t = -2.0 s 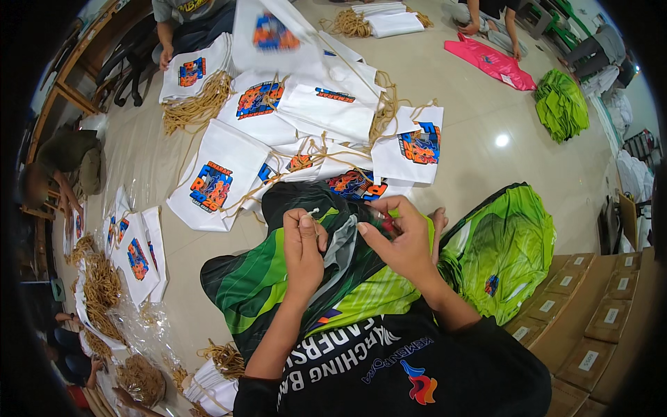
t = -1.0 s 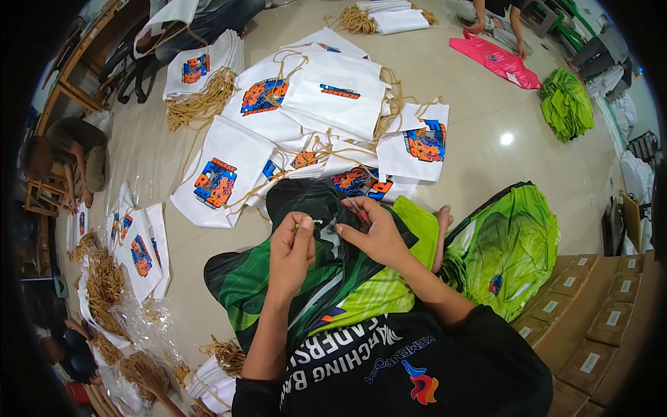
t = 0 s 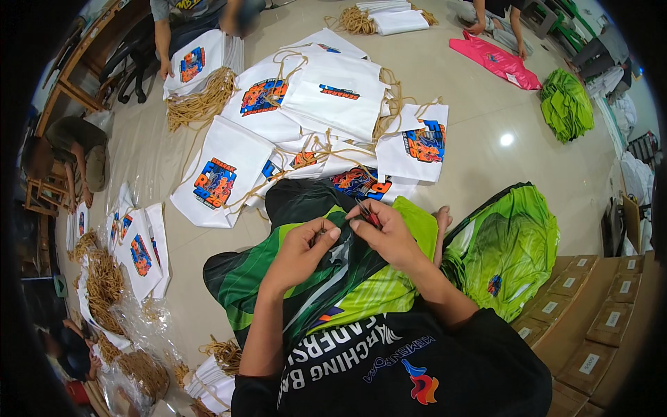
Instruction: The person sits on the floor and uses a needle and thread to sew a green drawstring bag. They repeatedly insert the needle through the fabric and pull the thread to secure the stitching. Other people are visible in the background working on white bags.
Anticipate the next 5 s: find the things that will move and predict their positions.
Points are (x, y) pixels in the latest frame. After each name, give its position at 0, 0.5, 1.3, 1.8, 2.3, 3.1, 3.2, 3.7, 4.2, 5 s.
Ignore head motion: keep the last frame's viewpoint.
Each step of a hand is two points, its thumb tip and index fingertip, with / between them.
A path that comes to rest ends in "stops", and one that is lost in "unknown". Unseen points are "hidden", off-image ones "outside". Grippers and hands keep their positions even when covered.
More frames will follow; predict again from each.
dark green and black patterned fabric: (294, 265) (296, 261) (295, 262) (295, 262) (295, 261) (295, 261) (295, 261) (302, 256) (285, 278) (285, 278)
red-handled thread snips: (369, 216) (396, 257) (391, 260) (388, 262) (387, 264) (390, 266) (389, 265) (399, 251) (406, 231) (407, 240)
left hand: (337, 234)/(336, 240) (367, 268)/(361, 269) (368, 273)/(363, 271) (369, 276)/(363, 272) (367, 278)/(363, 272) (367, 276)/(361, 272) (367, 276)/(361, 272) (310, 286)/(307, 286) (248, 363)/(248, 367) (215, 342)/(214, 341)
right hand: (352, 227)/(352, 223) (397, 264)/(393, 257) (390, 268)/(393, 259) (386, 269)/(388, 259) (385, 269)/(387, 262) (386, 273)/(389, 264) (385, 272)/(388, 263) (398, 256)/(401, 249) (405, 235)/(405, 225) (384, 256)/(387, 232)

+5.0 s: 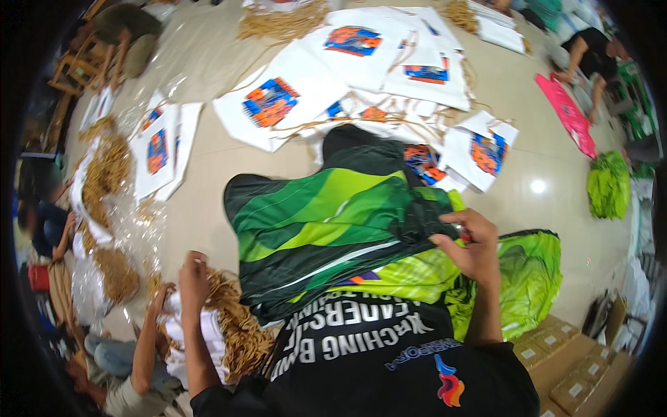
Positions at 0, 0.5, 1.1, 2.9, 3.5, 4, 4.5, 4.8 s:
dark green and black patterned fabric: (328, 224) (334, 212) (339, 210) stops
red-handled thread snips: (462, 232) (448, 228) (454, 226) (422, 225) (425, 220) (460, 219) (449, 222) (456, 225)
left hand: (206, 267)/(205, 265) (366, 250)/(365, 213) (421, 226)/(421, 219) (407, 192)/(408, 199) (412, 201)/(411, 205) (408, 198)/(405, 203) (414, 204)/(411, 206) (416, 216)/(413, 216)
right hand: (434, 239)/(446, 218) (431, 236)/(432, 224) (438, 226)/(441, 219) (430, 212)/(412, 226) (434, 207)/(416, 221) (440, 212)/(438, 204) (427, 225)/(438, 220) (435, 230)/(444, 225)

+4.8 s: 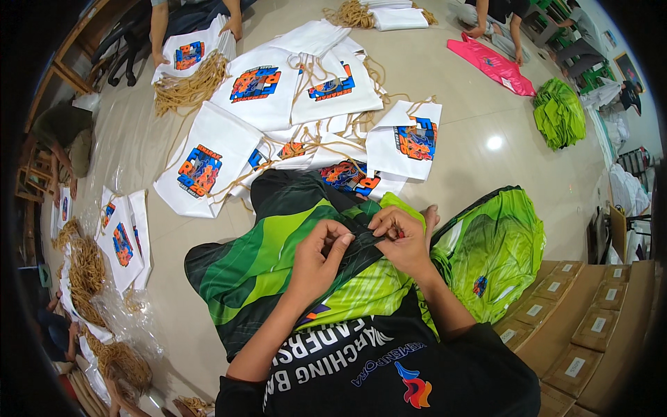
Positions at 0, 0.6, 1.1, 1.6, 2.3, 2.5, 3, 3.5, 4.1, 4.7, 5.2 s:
dark green and black patterned fabric: (275, 252) (275, 253) (275, 253) (276, 253) (288, 263) (286, 268) (286, 269) (286, 270) (293, 263) (291, 261) (295, 258)
red-handled thread snips: (393, 230) (397, 231) (398, 232) (401, 232) (416, 235) (427, 227) (425, 211) (427, 208) (387, 184) (409, 231) (413, 209)
left hand: (347, 237)/(345, 238) (351, 248)/(354, 241) (355, 255)/(354, 251) (350, 248)/(349, 249) (194, 318)/(199, 321) (223, 349)/(223, 350) (219, 339)/(220, 345) (193, 344)/(192, 331) (187, 324)/(186, 316) (208, 324)/(202, 321) (246, 338)/(243, 333)
right hand: (375, 242)/(380, 235) (375, 241)/(380, 234) (377, 242)/(382, 236) (378, 245)/(387, 239) (401, 239)/(405, 236) (411, 227)/(413, 222) (414, 217)/(409, 213) (414, 212)/(416, 205) (380, 196)/(374, 187) (397, 244)/(395, 228) (404, 214)/(404, 223)

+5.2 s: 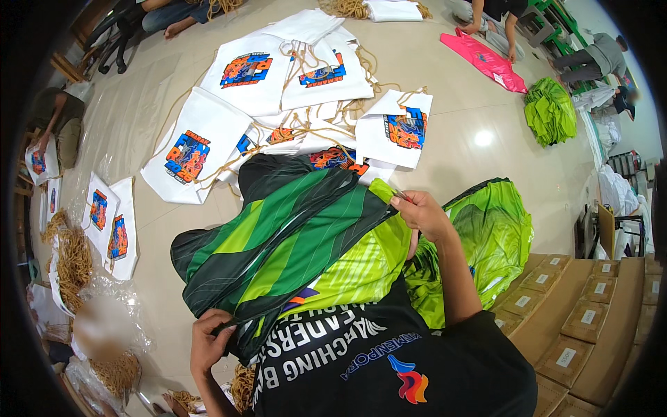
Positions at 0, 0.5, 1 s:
dark green and black patterned fabric: (283, 243) (281, 245) (263, 259)
red-handled thread snips: (402, 195) (398, 189) (409, 176)
left hand: (234, 326)/(230, 321) (202, 306)/(205, 308) (187, 317)/(185, 305)
right hand: (394, 200)/(393, 209) (391, 200)/(387, 200) (399, 182)/(396, 177)

